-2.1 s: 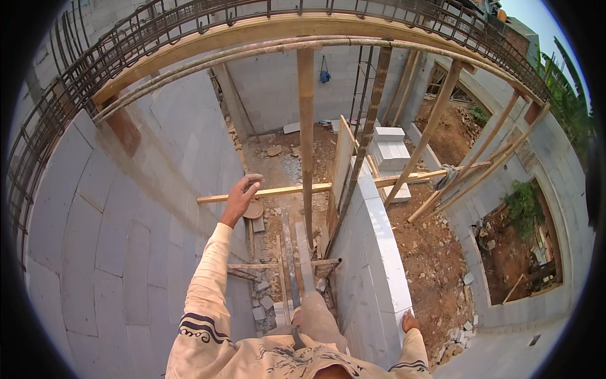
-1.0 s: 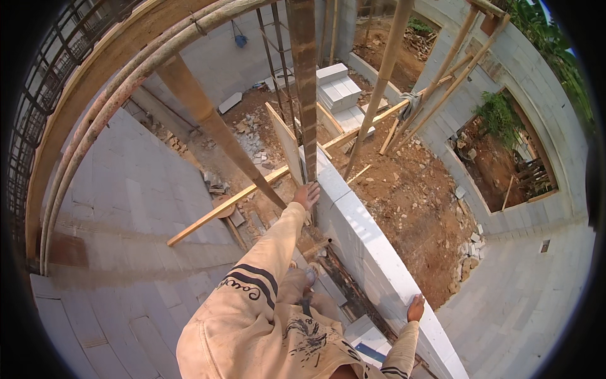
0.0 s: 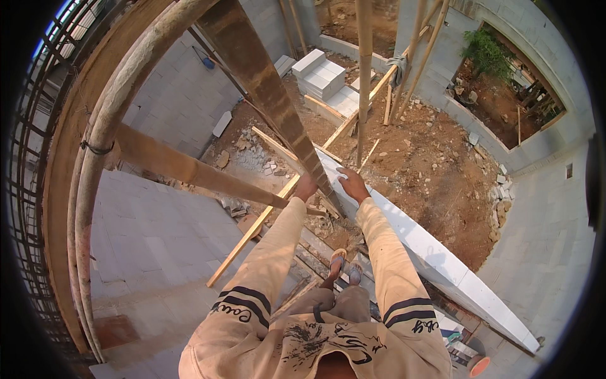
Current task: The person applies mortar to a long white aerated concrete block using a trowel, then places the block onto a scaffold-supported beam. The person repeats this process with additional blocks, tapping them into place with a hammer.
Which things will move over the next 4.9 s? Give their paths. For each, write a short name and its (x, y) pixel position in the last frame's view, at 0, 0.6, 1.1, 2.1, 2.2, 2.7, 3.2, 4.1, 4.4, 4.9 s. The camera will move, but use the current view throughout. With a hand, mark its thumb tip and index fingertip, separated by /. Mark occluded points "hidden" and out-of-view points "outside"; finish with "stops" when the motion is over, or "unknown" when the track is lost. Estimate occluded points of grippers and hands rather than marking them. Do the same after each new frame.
left hand: (320, 178)/(317, 175) (318, 201)/(323, 203) (325, 176)/(325, 180) (297, 182)/(294, 177) (294, 173)/(291, 163) (295, 166)/(288, 157) (301, 184)/(298, 190) (297, 177)/(294, 186) (312, 184)/(308, 191) (323, 182)/(324, 183)
right hand: (338, 177)/(338, 169) (324, 218)/(325, 215) (329, 183)/(329, 180) (314, 235)/(314, 230) (312, 233)/(312, 228) (322, 233)/(322, 229) (356, 220)/(356, 210) (395, 220)/(379, 219) (346, 224)/(349, 218) (349, 216)/(351, 219)

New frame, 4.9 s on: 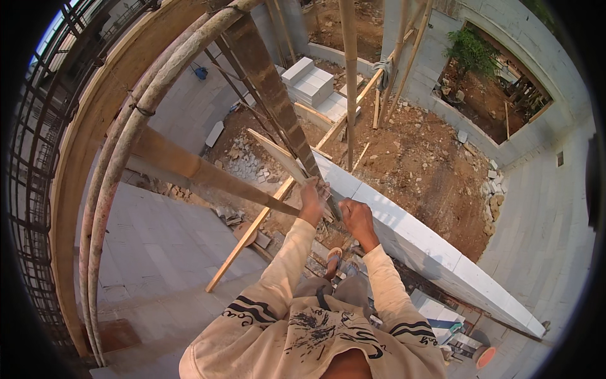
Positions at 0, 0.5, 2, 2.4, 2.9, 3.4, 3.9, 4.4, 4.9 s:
thin white string line: (333, 194) (323, 145) (317, 154) (320, 152) (320, 157) (320, 162) (320, 167) (318, 164) hidden
left hand: (315, 176)/(316, 177) (307, 156)/(313, 158) (307, 167)/(302, 157) (313, 154)/(314, 152) (322, 167)/(319, 161) (328, 170)/(323, 160) (323, 172)/(310, 162) (319, 173)/(312, 164) (315, 173)/(309, 166)
right hand: (340, 204)/(343, 207) (333, 137)/(336, 137) (323, 151)/(322, 154) (318, 151)/(320, 150) (327, 159)/(329, 151) (318, 169)/(321, 150) (325, 165)/(324, 155) (325, 167)/(325, 157) (345, 237)/(347, 230)

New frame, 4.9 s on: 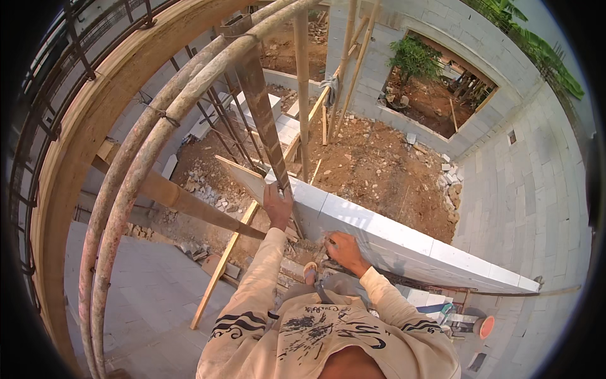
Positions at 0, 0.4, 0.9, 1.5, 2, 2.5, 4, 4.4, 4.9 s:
blue hand saw with teal handle: (433, 308) (433, 308) (433, 308) (433, 308) (433, 308) (433, 308) (426, 309) (434, 311) (440, 322)
left hand: (286, 190)/(280, 183) (282, 191)/(271, 186) (308, 267)/(307, 269) (380, 288)/(376, 289) (398, 293)/(395, 293) (383, 300)/(380, 300) (377, 314)/(373, 314) stops
right hand: (326, 242)/(326, 236) (368, 303)/(370, 303) (359, 321)/(359, 321) (411, 351)/(408, 351) (410, 338)/(405, 337) (409, 343)/(407, 343) (440, 318)/(441, 314) (446, 323)/(447, 321) (436, 347)/(434, 351)

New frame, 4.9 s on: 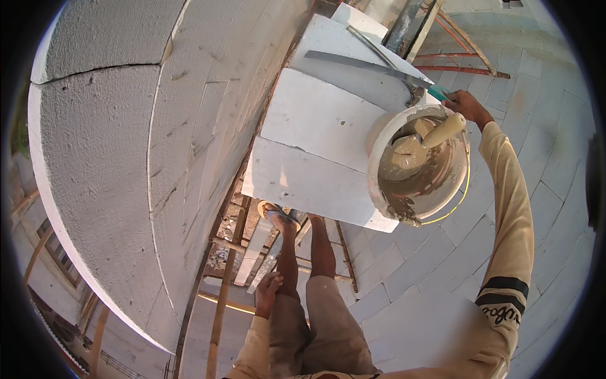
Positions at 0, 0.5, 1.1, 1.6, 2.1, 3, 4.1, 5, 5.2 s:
blue hand saw with teal handle: (376, 69) (372, 83) stops
mortar bucket with yellow handle: (418, 165) (418, 165) (418, 168) (388, 200) (336, 190) (355, 170) (356, 163) (335, 180) (336, 180)
trowel with wooden handle: (424, 142) (424, 142) (424, 142) (424, 142) (424, 142) (368, 176) (332, 175) (378, 163) (377, 181)
left hand: (277, 279)/(278, 274) (281, 268)/(282, 264) (305, 270)/(307, 263) (288, 279)/(289, 270) (319, 279)/(320, 262) (354, 231)/(358, 229) (353, 228)/(353, 227) (304, 239)/(300, 231) (299, 234)/(296, 226)
right hand: (444, 103)/(451, 104) (458, 102)/(446, 109) (495, 213)/(479, 212) (486, 257)/(465, 260) (391, 262)/(383, 264) (385, 199)/(378, 177) (328, 225)/(317, 210) (378, 211)/(373, 196) (377, 233)/(382, 220)

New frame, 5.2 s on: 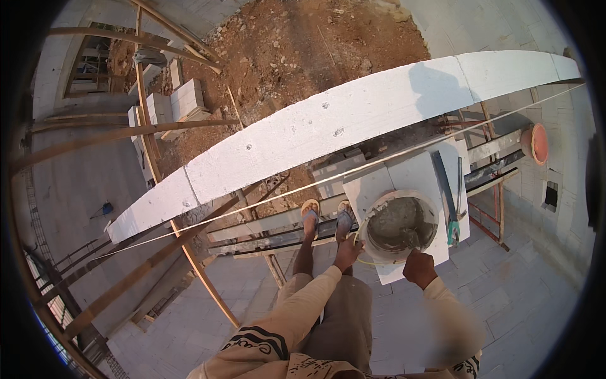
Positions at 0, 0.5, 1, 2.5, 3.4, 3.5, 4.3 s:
mortar bucket with yellow handle: (398, 226) (399, 226) (397, 228) (391, 229) (327, 254) (322, 256) (205, 277)
trowel with wooden handle: (413, 244) (386, 237) (402, 237) (414, 226) (338, 274) (333, 274) (210, 292)
left hand: (365, 238)/(361, 233) (363, 241)/(359, 234) (363, 251)/(361, 248) (381, 258)/(378, 252) (316, 284)/(313, 276) (310, 286)/(308, 278) (213, 303)/(207, 293)
right hand: (409, 266)/(413, 262) (393, 244)/(384, 248) (404, 253)/(398, 253) (414, 256)/(415, 238) (363, 284)/(363, 267) (360, 285)/(359, 268) (232, 294)/(240, 288)

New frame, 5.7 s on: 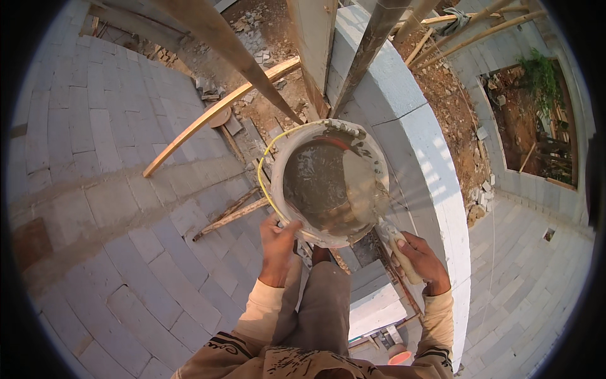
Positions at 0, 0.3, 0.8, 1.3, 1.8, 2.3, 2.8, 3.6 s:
mortar bucket with yellow handle: (329, 183) (319, 176) (306, 183) (305, 185) (314, 183) (313, 187) (323, 188) (330, 174)
trowel with wooden handle: (381, 218) (428, 160) (398, 52) (433, 126) (445, 170) (395, 201) (334, 224) (391, 218)
left hand: (300, 223)/(298, 213) (293, 218)/(291, 209) (285, 220)/(286, 209) (282, 221)/(284, 212) (293, 221)/(292, 206) (295, 222)/(293, 204) (296, 222)/(296, 202) (298, 212)/(298, 199)
right hand: (399, 239)/(390, 246) (449, 187)/(433, 192) (399, 86)/(409, 76) (428, 163)/(439, 141) (435, 203)/(448, 188) (394, 238)/(400, 222) (344, 242)/(345, 229) (404, 246)/(398, 237)

